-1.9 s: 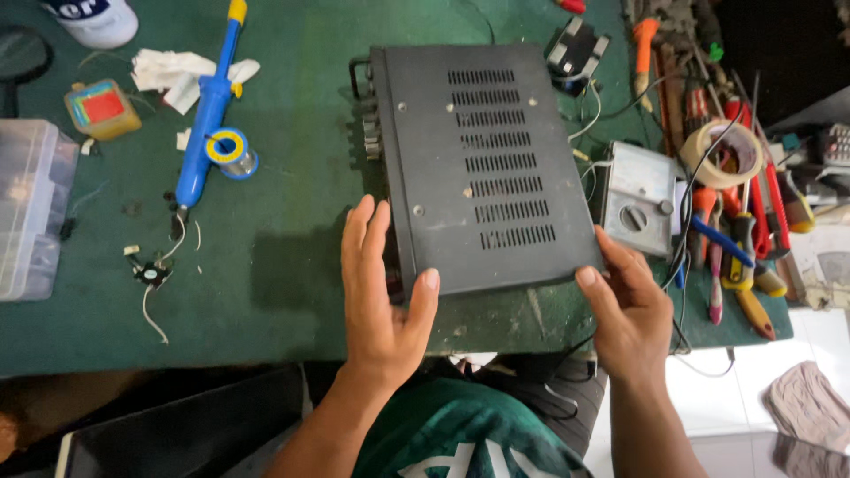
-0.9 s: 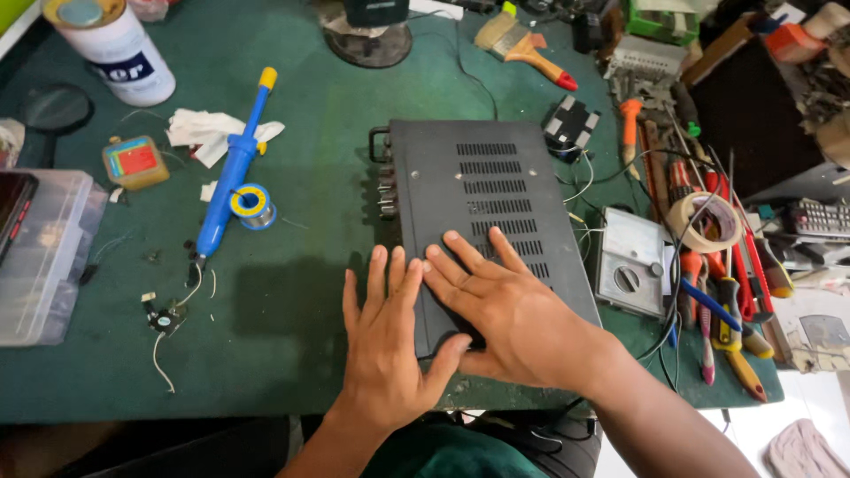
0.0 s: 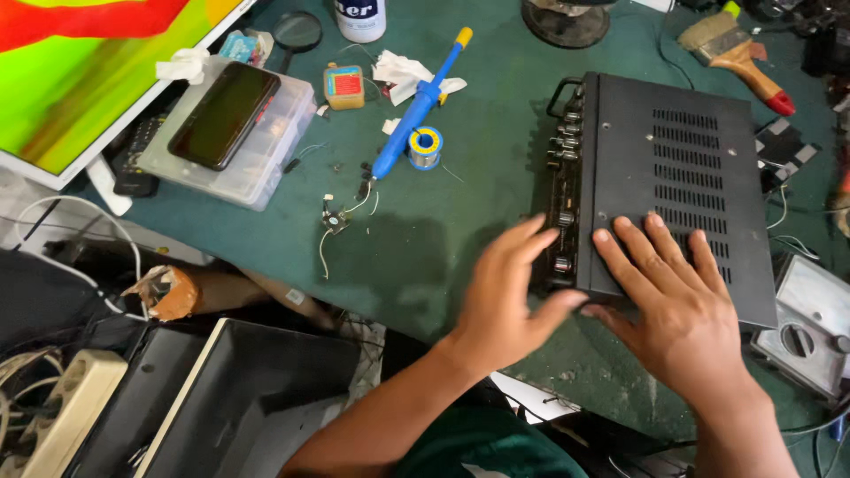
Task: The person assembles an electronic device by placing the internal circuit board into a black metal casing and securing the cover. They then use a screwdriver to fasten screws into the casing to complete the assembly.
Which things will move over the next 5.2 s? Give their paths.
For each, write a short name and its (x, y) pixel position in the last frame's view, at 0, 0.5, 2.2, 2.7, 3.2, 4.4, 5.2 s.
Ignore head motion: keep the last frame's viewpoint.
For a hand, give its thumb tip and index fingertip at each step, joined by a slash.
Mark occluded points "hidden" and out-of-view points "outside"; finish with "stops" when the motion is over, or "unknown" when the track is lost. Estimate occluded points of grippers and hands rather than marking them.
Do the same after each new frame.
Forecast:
black metal amplifier case: (664, 193) (657, 202) (658, 211) stops
long screwdriver with black and yellow handle: hidden hidden hidden hidden (789, 343) (688, 370) outside
small metal screw: hidden hidden hidden hidden hidden (537, 220) (595, 202)
left hand: (574, 300)/(552, 244) (542, 294)/(541, 289) (331, 160)/(337, 153) (329, 176)/(334, 177) (428, 214)/(431, 217) (531, 229)/(529, 217) (630, 164)/(619, 131)

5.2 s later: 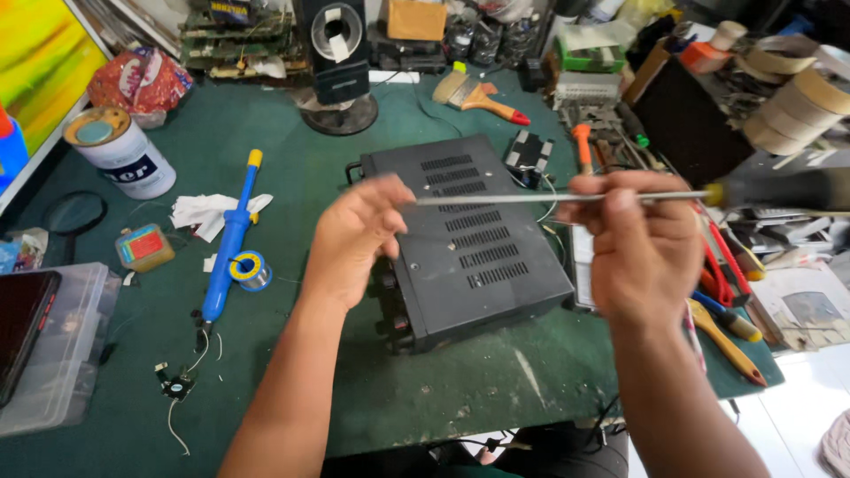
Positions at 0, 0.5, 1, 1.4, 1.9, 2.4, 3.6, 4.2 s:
long screwdriver with black and yellow handle: (651, 197) (568, 157) (562, 162) (596, 186) (572, 199) (619, 194) (571, 165) (552, 158)
small metal screw: (385, 262) (404, 238) (416, 259) (420, 220) (414, 219) (448, 225) (429, 163) (425, 159)
left hand: (398, 221)/(390, 194) (416, 249)/(359, 199) (411, 243)/(359, 197) (371, 285)/(350, 255) (399, 305)/(369, 269) (445, 327)/(414, 288) (420, 290)/(376, 252) (430, 287)/(378, 243)
right hand: (621, 197)/(617, 191) (522, 182)/(527, 171) (533, 166)/(542, 164) (595, 186)/(592, 182) (584, 196)/(575, 191) (626, 191)/(618, 186) (588, 162)/(578, 161) (578, 159)/(567, 157)

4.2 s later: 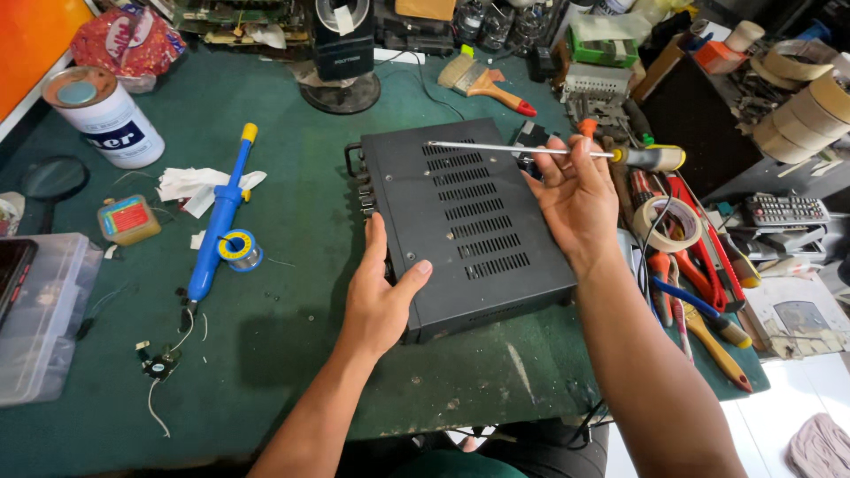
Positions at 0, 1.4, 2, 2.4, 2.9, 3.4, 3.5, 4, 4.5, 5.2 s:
long screwdriver with black and yellow handle: (560, 151) (546, 129) (436, 134) (460, 129) (464, 131) (466, 138) (458, 160) (564, 175) (612, 165) (616, 138)
small metal screw: (430, 143) (411, 256) stops
small metal screw: hidden hidden hidden hidden hidden hidden hidden hidden (374, 204) (383, 175)
left hand: (429, 274)/(377, 226) (422, 278)/(412, 230) (423, 279)/(408, 229) (423, 280)/(410, 229) (422, 283)/(412, 235) (425, 284)/(409, 236) (399, 275)/(383, 240) (274, 320)/(270, 320) (358, 223)/(355, 212) (372, 184)/(376, 180)
right hand: (587, 153)/(575, 150) (518, 148)/(518, 146) (399, 168)/(432, 166) (427, 147)/(436, 132) (445, 133)/(465, 140) (444, 137)/(479, 154) (453, 133)/(473, 142) (635, 147)/(590, 152) (640, 150)/(643, 156) (584, 145)/(591, 137)

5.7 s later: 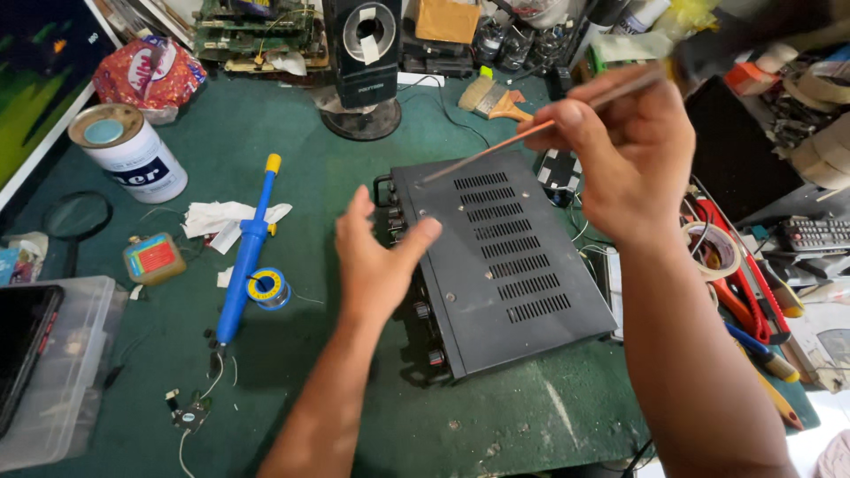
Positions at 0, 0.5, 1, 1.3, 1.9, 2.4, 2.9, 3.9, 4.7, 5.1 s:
long screwdriver with black and yellow handle: (618, 90) (525, 89) (482, 84) (481, 76) (475, 82) (484, 75) (482, 78) (598, 123) (639, 333) (635, 329)
small metal screw: (422, 182) (425, 212) (424, 213) (423, 211) (422, 212) (421, 210) (426, 210) hidden (420, 191) (420, 191)
left hand: (432, 235)/(367, 197) (436, 246)/(395, 204) (436, 247)/(426, 207) (435, 247)/(426, 214) (436, 246)/(426, 213) (436, 247)/(424, 210) (402, 218)/(396, 198) (459, 225)/(425, 154) (463, 404)/(427, 392) (459, 390)/(430, 389)
right hand: (564, 112)/(583, 109) (496, 108)/(504, 106) (468, 81)/(495, 87) (456, 86)/(494, 96) (453, 107)/(472, 108) (456, 90)/(485, 105) (467, 79)/(470, 82) (611, 126)/(592, 116) (598, 349)/(614, 321) (589, 347)/(606, 322)

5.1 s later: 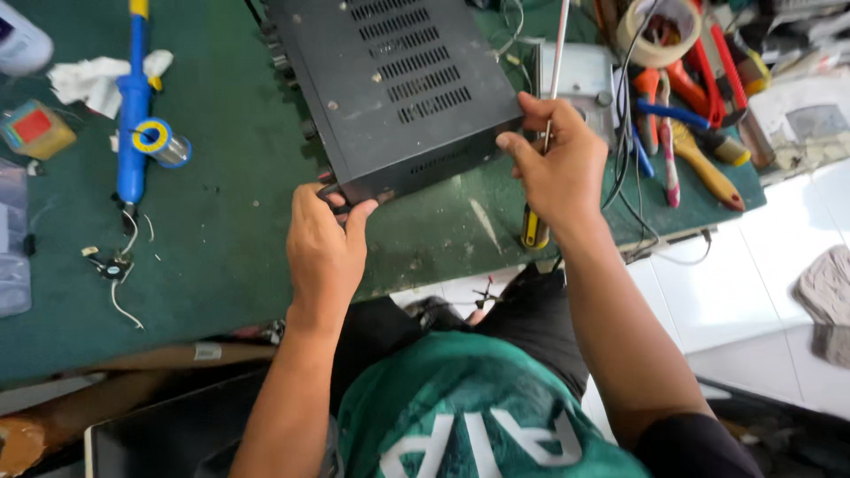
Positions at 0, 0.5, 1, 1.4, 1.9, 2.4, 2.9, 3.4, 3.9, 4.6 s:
black metal amplifier case: (396, 82) (373, 39) (373, 42) (367, 23) stops
long screwdriver with black and yellow handle: (550, 113) (506, 69) (498, 57) (519, 83) (511, 196) (505, 278) (543, 272) (528, 256) (525, 252) (536, 248)
small metal screw: hidden hidden hidden hidden hidden (417, 170) (447, 135) (475, 101) (473, 104) (476, 96)
left hand: (369, 210)/(338, 212) (339, 147)/(303, 151) (334, 153)/(308, 91) (235, 173)/(222, 139) (255, 208)/(256, 203) (410, 176)/(414, 180) (463, 136)/(463, 142) (471, 131)/(464, 126) (469, 129)/(464, 124) (467, 128)/(466, 130)
right hand: (503, 145)/(520, 113) (474, 87)/(483, 48) (473, 89)/(474, 49) (503, 103)/(540, 49) (530, 245)/(521, 229) (540, 322)/(519, 297) (558, 294)/(532, 273) (538, 271)/(516, 256) (534, 266)/(515, 249) (524, 255)/(521, 269)

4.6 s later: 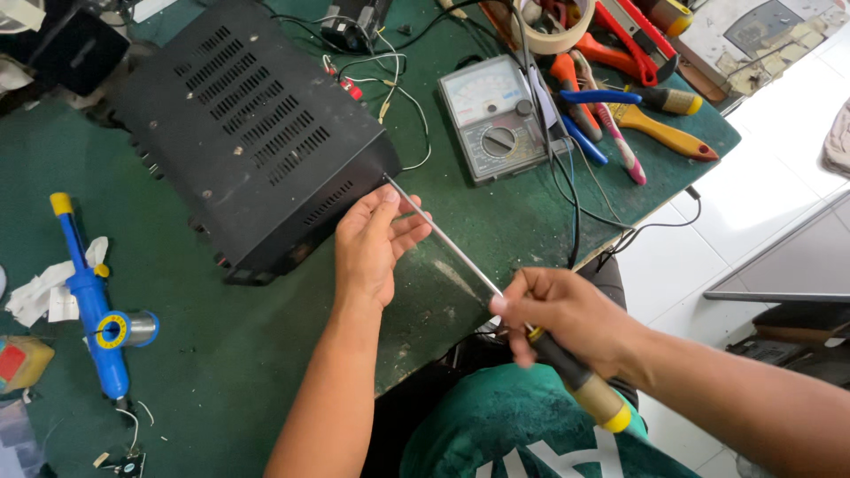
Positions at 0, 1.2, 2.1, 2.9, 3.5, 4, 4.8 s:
long screwdriver with black and yellow handle: (505, 299) (503, 291) (448, 377) (438, 390) (454, 370) (475, 377) (430, 383)
small metal screw: hidden hidden hidden (269, 333) (295, 318) (320, 307) (299, 256)
left hand: (394, 200)/(398, 195) (320, 298)/(317, 273) (172, 366)/(179, 359) (268, 349)/(259, 339) (295, 331)/(294, 325) (316, 313)/(318, 310) (320, 278)/(320, 264)
right hand: (495, 312)/(499, 325) (488, 283)/(492, 291) (463, 385)/(457, 391) (448, 404)/(443, 407) (462, 387)/(461, 396) (472, 380)/(466, 390) (413, 375)/(412, 375)

